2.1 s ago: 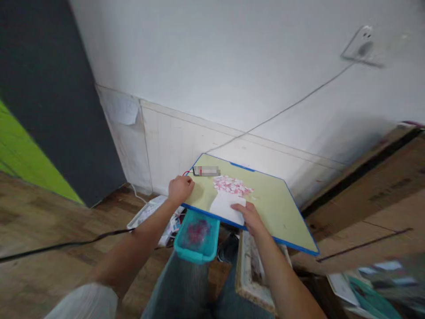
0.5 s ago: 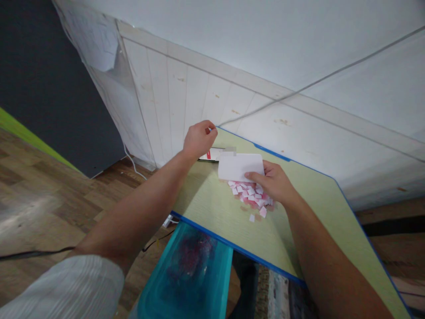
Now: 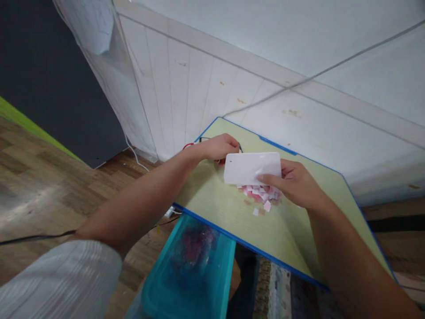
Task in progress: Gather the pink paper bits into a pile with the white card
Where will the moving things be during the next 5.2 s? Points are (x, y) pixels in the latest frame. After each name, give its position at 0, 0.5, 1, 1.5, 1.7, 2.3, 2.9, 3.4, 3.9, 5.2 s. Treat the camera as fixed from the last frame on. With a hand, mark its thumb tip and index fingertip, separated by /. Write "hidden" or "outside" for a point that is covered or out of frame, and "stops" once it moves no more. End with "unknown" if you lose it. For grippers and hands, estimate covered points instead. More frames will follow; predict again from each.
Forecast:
white plastic card: (252, 168) (256, 178) (248, 197) (248, 207) (286, 184) (275, 186) (262, 194) (253, 206) (251, 200) (265, 186)
right hand: (258, 178)/(256, 174) (261, 189)/(259, 183) (251, 205)/(255, 210) (256, 214)/(259, 218) (285, 192)/(293, 194) (277, 197)/(282, 198) (265, 205)/(272, 209) (260, 216)/(265, 218) (257, 213)/(264, 217) (267, 198)/(271, 200)

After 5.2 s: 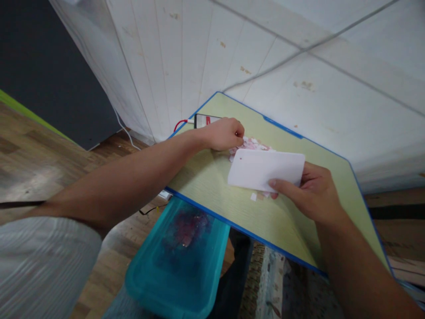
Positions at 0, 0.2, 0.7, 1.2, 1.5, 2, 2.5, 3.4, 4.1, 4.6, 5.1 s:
white plastic card: (266, 170) (257, 178) (270, 177) (258, 190) (251, 190) (302, 168) (294, 185) (286, 161) (273, 168) (277, 164) (277, 164)
pile of pink paper bits: (252, 146) (252, 146) (252, 146) (252, 146) (252, 146) (252, 146) (252, 146) (252, 146) (248, 148) (246, 158) (246, 160)
right hand: (267, 183)/(272, 185) (264, 188)/(269, 190) (269, 187)/(276, 186) (265, 198)/(268, 197) (259, 199)/(263, 200) (300, 180)/(307, 173) (299, 193)/(299, 190) (282, 173)/(289, 170) (275, 179)/(277, 173) (278, 176)/(280, 171) (282, 174)/(283, 171)

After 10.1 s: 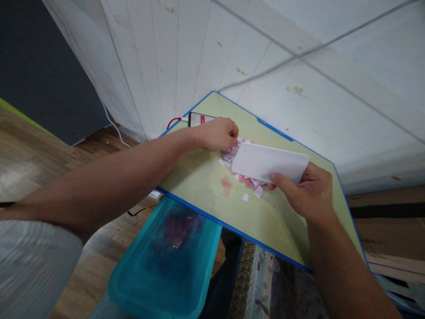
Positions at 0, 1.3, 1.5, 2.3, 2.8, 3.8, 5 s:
white plastic card: (270, 164) (266, 166) (263, 169) (248, 181) (241, 183) (245, 189) (251, 183)
pile of pink paper bits: (239, 161) (239, 158) (241, 148) (248, 157) stops
right hand: (270, 177)/(272, 170) (266, 179)/(269, 177) (264, 181)/(267, 179) (254, 189)/(258, 195) (248, 195)/(252, 201) (253, 196)/(258, 199) (258, 192)/(260, 186)

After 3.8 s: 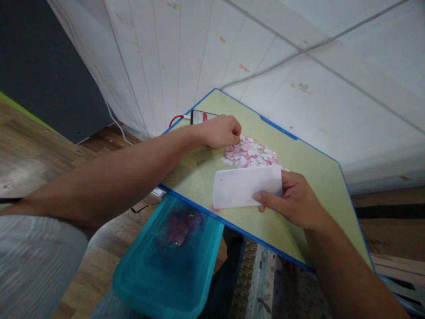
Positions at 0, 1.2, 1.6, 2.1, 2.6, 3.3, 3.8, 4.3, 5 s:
white plastic card: (248, 187) (253, 181) (252, 190) (256, 180) (250, 183) (251, 191) (303, 173) (326, 210) (329, 228)
left hand: (233, 142)/(235, 144) (233, 143)/(234, 145) (234, 142)/(234, 145) (234, 142)/(234, 145) (233, 142)/(234, 144) (234, 141)/(234, 144) (235, 141)/(232, 145) (241, 139)/(240, 141) (243, 138)/(243, 140)
right hand: (256, 195)/(261, 197) (260, 190)/(263, 185) (259, 197)/(262, 194) (256, 191)/(260, 190) (256, 190)/(260, 191) (259, 201)/(261, 195) (306, 183)/(309, 179) (330, 220)/(332, 213) (329, 240)/(330, 232)

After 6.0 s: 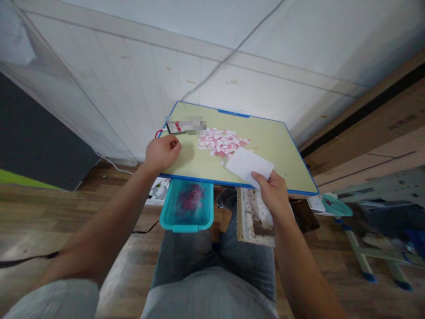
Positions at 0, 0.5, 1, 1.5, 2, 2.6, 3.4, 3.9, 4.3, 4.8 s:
white plastic card: (250, 167) (298, 185) (292, 200) (302, 206) (308, 182) (283, 163) (268, 134) (271, 145) (261, 162) (247, 154)
left hand: (179, 145)/(178, 145) (176, 153)/(178, 152) (166, 187)/(161, 192) (177, 193)/(171, 197) (182, 154)/(178, 149) (189, 137)/(187, 132) (222, 117)/(222, 113) (222, 119)/(221, 122) (207, 129)/(207, 131) (194, 149)/(193, 151)
right hand: (253, 173)/(252, 168) (300, 193)/(299, 190) (299, 210)/(296, 206) (306, 217)/(304, 208) (312, 191)/(310, 186) (289, 170)/(285, 170) (273, 138)/(271, 136) (275, 148)/(274, 146) (264, 166)/(265, 166) (250, 159)/(251, 157)

